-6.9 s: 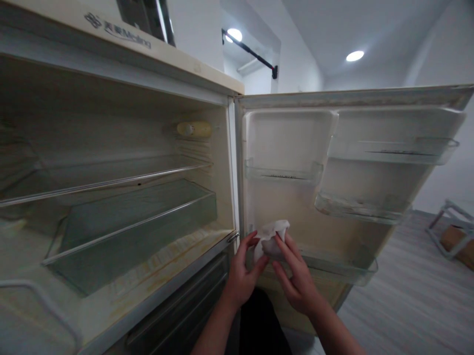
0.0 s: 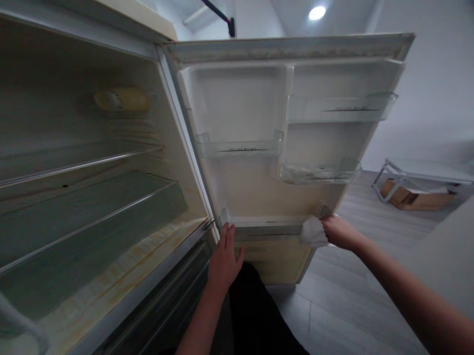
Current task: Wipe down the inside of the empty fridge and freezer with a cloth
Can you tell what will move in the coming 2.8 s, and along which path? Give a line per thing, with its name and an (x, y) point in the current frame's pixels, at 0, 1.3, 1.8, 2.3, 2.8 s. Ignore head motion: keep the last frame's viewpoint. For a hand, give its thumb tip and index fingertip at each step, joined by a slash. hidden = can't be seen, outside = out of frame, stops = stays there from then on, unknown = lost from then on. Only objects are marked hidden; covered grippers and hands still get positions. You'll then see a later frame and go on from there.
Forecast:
white cleaning cloth: hidden hidden (286, 231) (291, 233) (330, 229)
white upper fridge door: (278, 143) (266, 143) (267, 145) (275, 146) (273, 148)

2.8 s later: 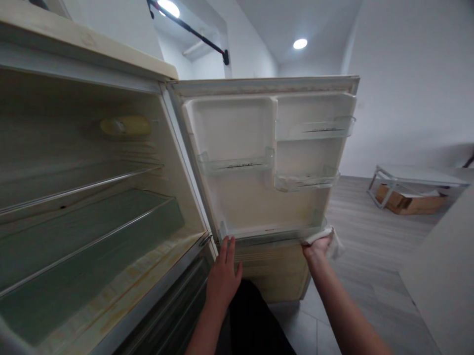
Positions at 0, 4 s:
white upper fridge door: (265, 163) outside

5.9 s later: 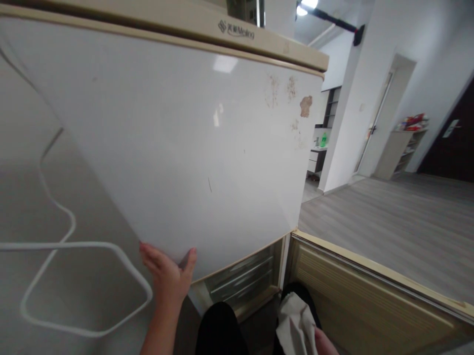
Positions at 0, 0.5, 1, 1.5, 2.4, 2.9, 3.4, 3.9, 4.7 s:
white cleaning cloth: (295, 325) (301, 322) (323, 340) outside outside (325, 347) (314, 336) (304, 326) (321, 331)
white upper fridge door: (204, 148) (204, 150) (214, 145) (213, 166) stops
white freezer drawer: (241, 273) (241, 273) (241, 273) (241, 273) (241, 273) (241, 273) (243, 269) (245, 269) (253, 288)
left hand: (196, 252)/(143, 247) (194, 252)/(145, 249) (193, 255)/(150, 252) (201, 262)/(166, 253) (260, 308)/(259, 307) (245, 260)/(248, 262) (241, 262)/(245, 262) (245, 270)/(244, 269) (256, 309)/(255, 312)
right hand: (304, 324)/(295, 331) (311, 322)/(298, 330) (331, 336)/(321, 352) outside (325, 354)/outside (337, 347)/outside (320, 331)/(312, 343) (309, 321)/(302, 331) (328, 332)/(326, 341)

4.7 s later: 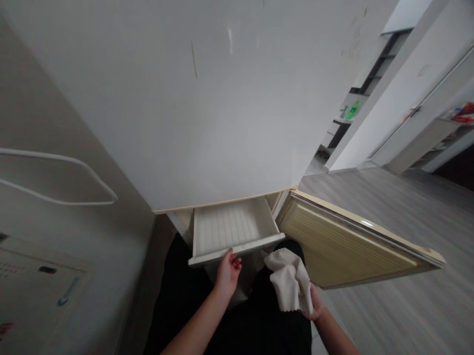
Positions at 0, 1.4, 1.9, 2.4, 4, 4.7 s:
white cleaning cloth: (290, 279) (234, 250) (246, 247) hidden (214, 221) (242, 223)
left hand: (233, 250)/(232, 253) (230, 267)/(231, 258) (238, 291)/(235, 274) (229, 275)/(222, 265) (226, 273)/(221, 265) (224, 269)/(222, 264)
right hand: (296, 281)/(291, 287) (226, 262)/(224, 261) (245, 239)/(242, 249) unknown

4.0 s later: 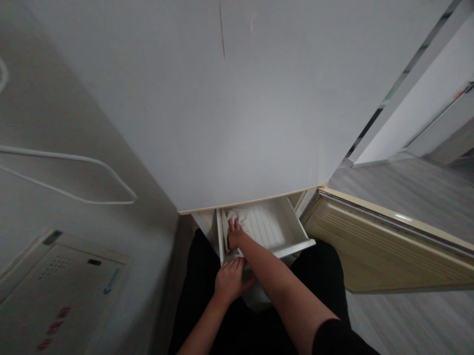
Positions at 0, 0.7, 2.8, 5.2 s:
white cleaning cloth: (235, 219) (263, 222) (264, 226) hidden
right hand: (228, 251)/(226, 229) (262, 244)/(266, 213) (264, 245)/(272, 214) unknown

